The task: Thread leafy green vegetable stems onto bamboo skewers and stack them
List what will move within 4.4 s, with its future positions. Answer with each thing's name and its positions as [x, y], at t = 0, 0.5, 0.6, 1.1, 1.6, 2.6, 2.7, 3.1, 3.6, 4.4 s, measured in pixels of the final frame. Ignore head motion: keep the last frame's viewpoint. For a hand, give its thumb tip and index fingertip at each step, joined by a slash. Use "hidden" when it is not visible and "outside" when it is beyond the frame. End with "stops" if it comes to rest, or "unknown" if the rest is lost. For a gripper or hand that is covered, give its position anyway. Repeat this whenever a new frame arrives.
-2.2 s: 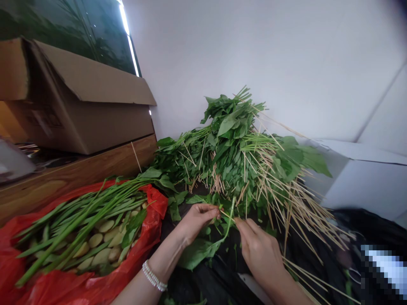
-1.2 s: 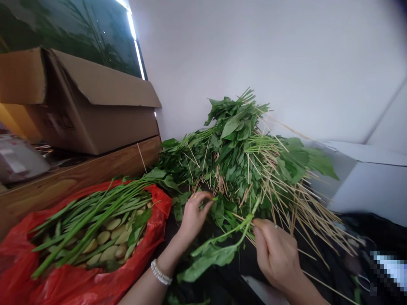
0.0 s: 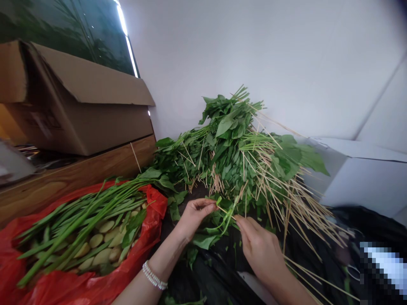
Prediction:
bamboo skewer threaded with leafy greens: [223, 225] [222, 224] [222, 225] [223, 226] [232, 225] [218, 235] stops
left hand: [217, 205]/[216, 203] [217, 205]/[216, 203] [218, 206]/[216, 203] [219, 209]/[217, 207] [211, 200]/[216, 203] [215, 206]/[213, 201] [216, 208]/[214, 203] [217, 210]/[214, 205] [219, 211]/[215, 206] [221, 212]/[218, 205]
right hand: [243, 226]/[234, 219] [243, 225]/[234, 219] [243, 225]/[234, 219] [242, 227]/[233, 221] [255, 225]/[246, 221] [239, 228]/[233, 230] stops

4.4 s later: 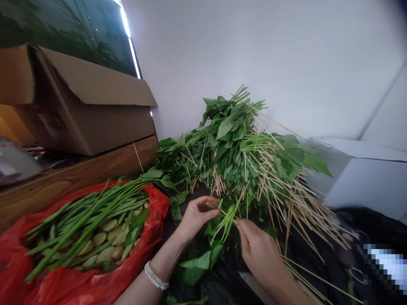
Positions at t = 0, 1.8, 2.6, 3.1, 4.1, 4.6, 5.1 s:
bamboo skewer threaded with leafy greens: [221, 234] [228, 236] [218, 234] [219, 233] [218, 234] [220, 231] [245, 216]
right hand: [242, 228]/[233, 228] [254, 229]/[251, 239] [242, 224]/[234, 226] [242, 225]/[234, 224] [242, 228]/[232, 226] [246, 225]/[238, 224] [275, 218]/[269, 216]

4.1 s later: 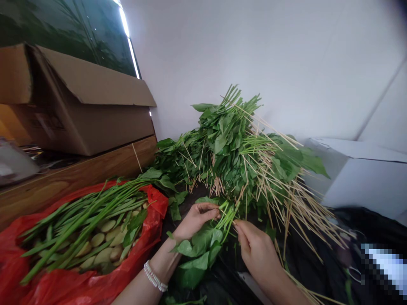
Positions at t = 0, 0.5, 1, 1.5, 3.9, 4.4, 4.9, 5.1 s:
bamboo skewer threaded with leafy greens: [217, 235] [219, 232] [244, 216] [259, 215] hidden hidden hidden [223, 221]
bamboo skewer with short dark greens: hidden [182, 204] [182, 204] [182, 204] [170, 142] stops
left hand: [220, 211]/[221, 211] [216, 202]/[224, 207] [220, 212]/[223, 209] [229, 229]/[227, 225] [174, 146]/[168, 147] [219, 223]/[224, 223] [216, 190]/[217, 191] [219, 184]/[220, 191]
right hand: [241, 228]/[231, 226] [245, 225]/[237, 224] [274, 218]/[268, 216] [289, 218]/[282, 218] unknown

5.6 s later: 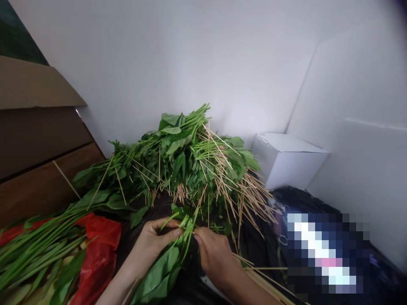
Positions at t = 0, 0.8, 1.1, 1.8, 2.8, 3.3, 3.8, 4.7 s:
bamboo skewer threaded with leafy greens: [178, 246] [175, 252] [174, 243] [170, 249] [167, 250] [170, 249] [167, 251] [176, 251]
left hand: [184, 232]/[182, 230] [184, 234]/[182, 232] [153, 211]/[168, 217] [159, 221]/[166, 219] [165, 230]/[165, 226] [168, 231]/[168, 228] [170, 234]/[168, 235] [176, 235]/[176, 228]
right hand: [198, 236]/[192, 242] [197, 240]/[191, 242] [203, 238]/[197, 233] [203, 243]/[194, 234] [203, 242]/[193, 234] [202, 243]/[193, 235] [201, 244]/[191, 237] [201, 243]/[190, 237]

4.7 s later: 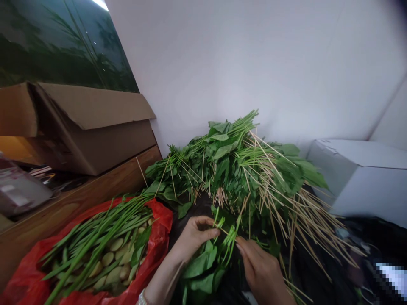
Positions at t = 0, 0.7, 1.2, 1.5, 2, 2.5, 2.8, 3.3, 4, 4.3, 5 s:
bamboo skewer threaded with leafy greens: [221, 249] [219, 247] [214, 261] [202, 287] [206, 281] [222, 257] [223, 243] [221, 243] [222, 243] [220, 244] [219, 245]
left hand: [222, 234]/[221, 227] [215, 227]/[218, 230] [218, 266]/[223, 251] [213, 230]/[218, 229] [247, 239]/[249, 241] [213, 209]/[215, 210] [213, 213]/[214, 214] [215, 220]/[216, 217] [216, 222]/[215, 221] [216, 223]/[215, 220] [222, 233]/[223, 228]
right hand: [245, 249]/[234, 240] [242, 249]/[232, 241] [242, 261]/[229, 252] [230, 282]/[223, 289] [234, 279]/[224, 283] [248, 258]/[236, 244] [249, 247]/[238, 235] [245, 247]/[237, 235] [246, 248]/[237, 235] [245, 248]/[236, 237] [244, 249]/[234, 238]

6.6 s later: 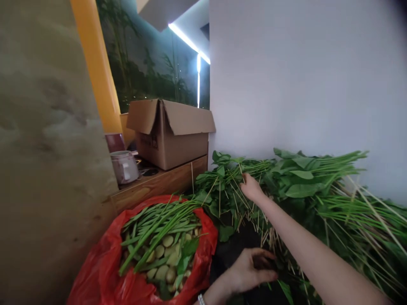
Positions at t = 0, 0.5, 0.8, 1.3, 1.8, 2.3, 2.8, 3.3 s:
long thick green stalk with leaves: [151, 225] [151, 225] [159, 219] [160, 203] [287, 252] [277, 258] [269, 259] [260, 254]
left hand: [282, 281]/[279, 261] [230, 248]/[236, 245] [136, 248]/[134, 244] [145, 233]/[139, 228] outside outside outside [246, 260]/[250, 277]
right hand: [237, 178]/[239, 174] [267, 226]/[260, 215] [298, 292]/[286, 266] outside/[274, 282] outside outside outside outside

